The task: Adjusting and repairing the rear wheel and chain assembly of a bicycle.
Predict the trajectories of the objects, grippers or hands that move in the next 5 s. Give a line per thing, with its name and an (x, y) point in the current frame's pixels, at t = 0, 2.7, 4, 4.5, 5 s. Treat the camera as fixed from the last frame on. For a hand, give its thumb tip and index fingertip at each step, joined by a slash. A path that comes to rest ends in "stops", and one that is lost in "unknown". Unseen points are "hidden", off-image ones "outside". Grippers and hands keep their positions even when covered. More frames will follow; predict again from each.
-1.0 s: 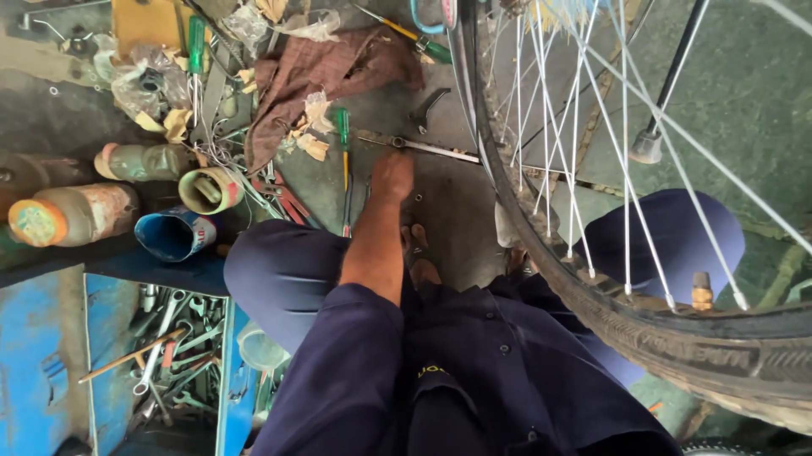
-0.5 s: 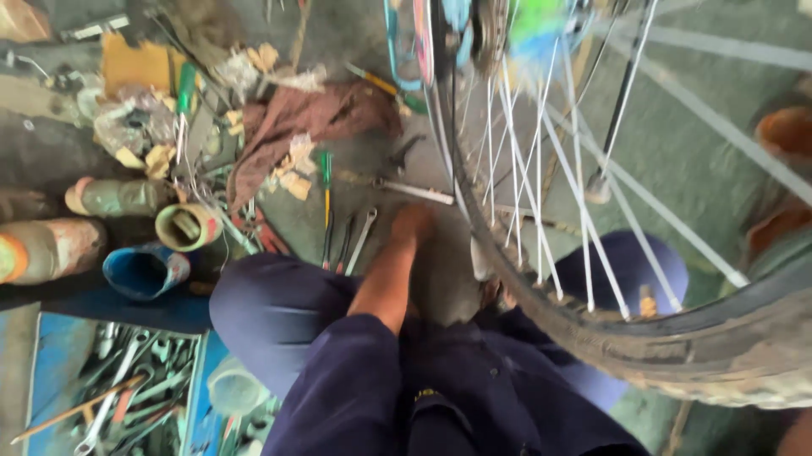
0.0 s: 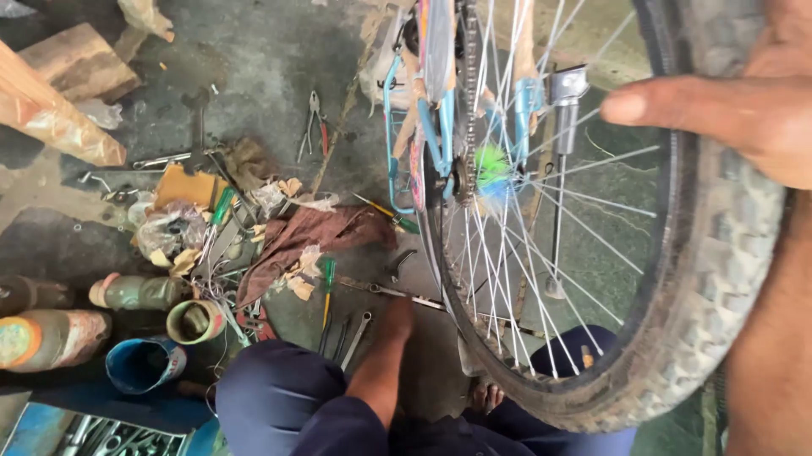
bicycle rear wheel with knobby tire: (571, 196) (552, 236) hidden hidden hidden
left hand: (407, 296)/(407, 298) (410, 186)/(404, 203) unknown
right hand: (639, 108)/(661, 19) (558, 132)/(581, 58) unknown

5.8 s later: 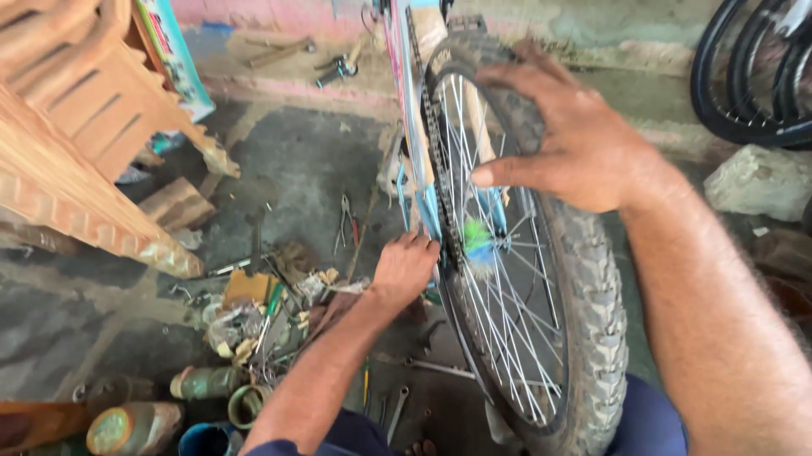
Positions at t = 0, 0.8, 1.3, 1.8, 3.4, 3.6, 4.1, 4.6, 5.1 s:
left hand: (428, 259)/(427, 254) (422, 269)/(419, 263) (422, 268)/(423, 256) (423, 270)/(422, 260) (420, 276)/(416, 255) (432, 306)/(425, 284) (433, 315)/(431, 299) (437, 317)/(433, 293) (440, 313)/(434, 299)
right hand: (477, 184)/(485, 71) (481, 179)/(484, 73) (484, 170)/(494, 76) (482, 175)/(489, 74) (613, 111)/(603, 93) (601, 202)/(593, 189) (507, 272)/(498, 265) (502, 279)/(491, 268) (495, 280)/(482, 275)

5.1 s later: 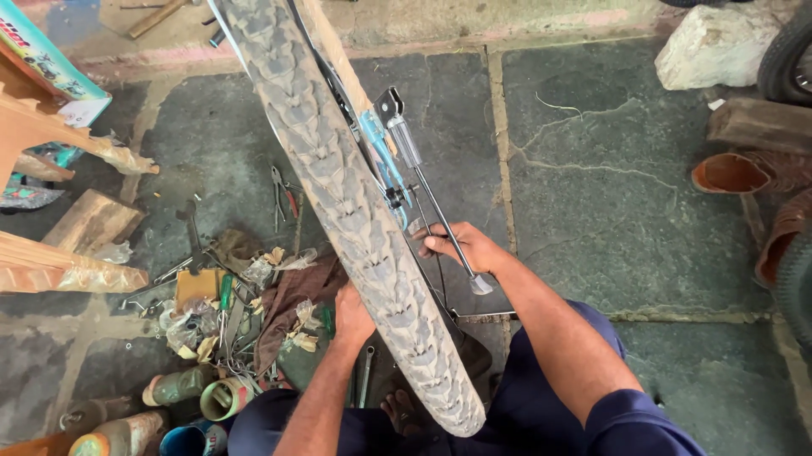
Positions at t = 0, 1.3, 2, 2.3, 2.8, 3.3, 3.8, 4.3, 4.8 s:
bicycle rear wheel with knobby tire: (355, 215) (355, 215) (355, 215) (355, 215) (355, 215) (361, 262) (386, 258) (381, 258) (370, 261)
left hand: (383, 287)/(376, 273) (338, 242)/(335, 241) (353, 230)/(355, 237) (372, 232)/(378, 235) (351, 223)/(362, 230) (349, 233)/(349, 228) (351, 229)/(348, 223) (349, 219)/(347, 213) (347, 228)/(351, 230)
right hand: (427, 242)/(417, 238) (590, 238)/(573, 229) (546, 425)/(541, 337) (525, 398)/(532, 311) (530, 347)/(521, 298) (541, 351)/(540, 303) (528, 339)/(531, 309) (509, 351)/(513, 310) (510, 351)/(512, 305)

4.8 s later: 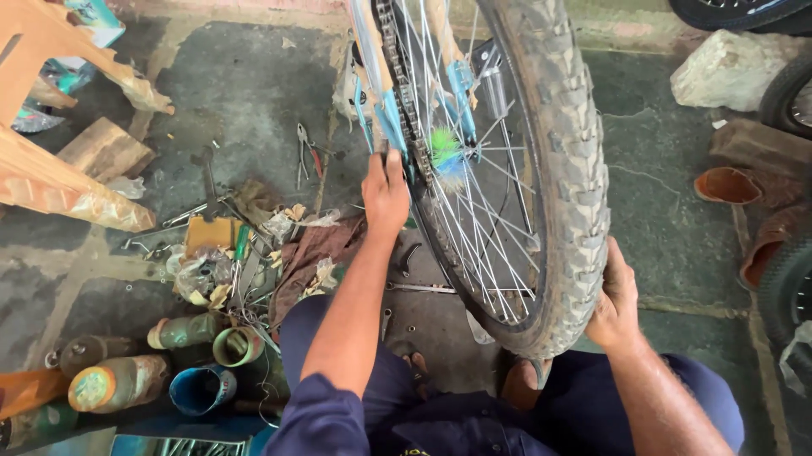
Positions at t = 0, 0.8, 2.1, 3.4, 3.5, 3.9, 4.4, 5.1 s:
bicycle rear wheel with knobby tire: (488, 158) (498, 155) (505, 158) (514, 165) (515, 170) (513, 177) (531, 184) (532, 182)
bicycle chain: (402, 82) (402, 82) (402, 82) (402, 82) (402, 82) (402, 82) (402, 82) (405, 66)
left hand: (394, 154)/(392, 159) (406, 166)/(404, 169) (414, 220)/(398, 211) (422, 183)/(410, 153) (423, 184)/(410, 155) (427, 179)/(411, 156) (430, 180)/(414, 158) (449, 160)/(426, 142)
right hand: (578, 274)/(577, 234) (564, 276)/(559, 250) (612, 274)/(600, 245) (546, 345)/(591, 299) (566, 322)/(632, 264) (606, 214)/(645, 121) (595, 310)/(638, 264) (633, 151)/(662, 111)

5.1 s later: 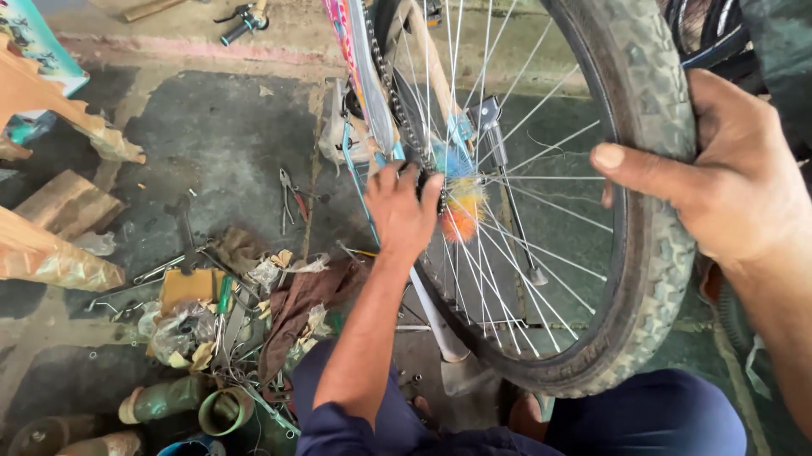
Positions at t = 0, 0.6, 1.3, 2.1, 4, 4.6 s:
bicycle rear wheel with knobby tire: (520, 190) (537, 191) (525, 190) (505, 163) (683, 323) (618, 289)
bicycle chain: (396, 101) (413, 125) (381, 81) (391, 66) (356, 142) (356, 142)
left hand: (436, 185)/(413, 170) (459, 227)/(443, 225) (443, 101)/(416, 93) (480, 112)/(445, 109) (749, 218)/(733, 190) (566, 263)/(572, 244)
right hand: (602, 158)/(620, 127) (607, 137)/(623, 107) (585, 150)/(605, 122) (583, 223)/(607, 162) outside (637, 339)/(704, 317)

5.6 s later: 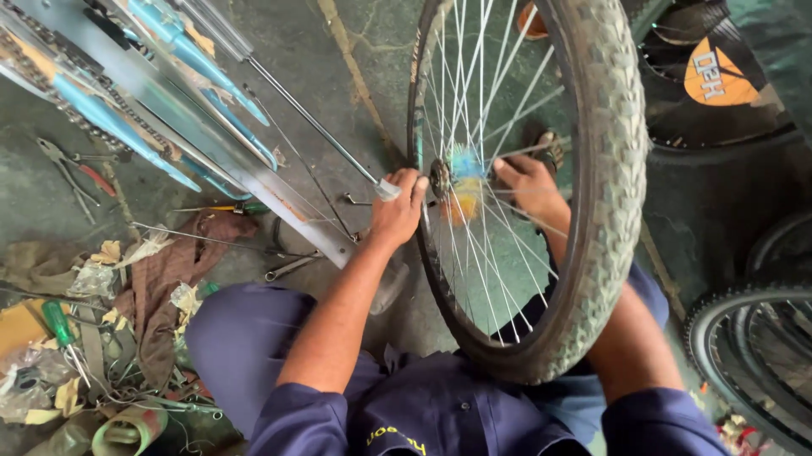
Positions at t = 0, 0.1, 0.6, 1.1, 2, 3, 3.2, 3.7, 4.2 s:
bicycle rear wheel with knobby tire: (514, 184) (514, 183) (516, 180) (516, 178) (521, 176) (502, 187) (477, 166) (482, 190) (494, 188)
left hand: (424, 180)/(417, 180) (423, 181)/(417, 181) (422, 177)/(417, 180) (424, 177)/(415, 177) (431, 178)/(422, 168) (423, 193)/(417, 177) (436, 190)/(433, 176) (419, 195)/(414, 183) (415, 194)/(410, 174)
right hand: (499, 163)/(495, 164) (494, 168)/(490, 166) (494, 166)/(490, 163) (492, 172)/(490, 163) (496, 172)/(492, 163) (494, 167)/(491, 172) (506, 178)/(501, 174) (487, 178)/(485, 187) (489, 170)/(485, 174)

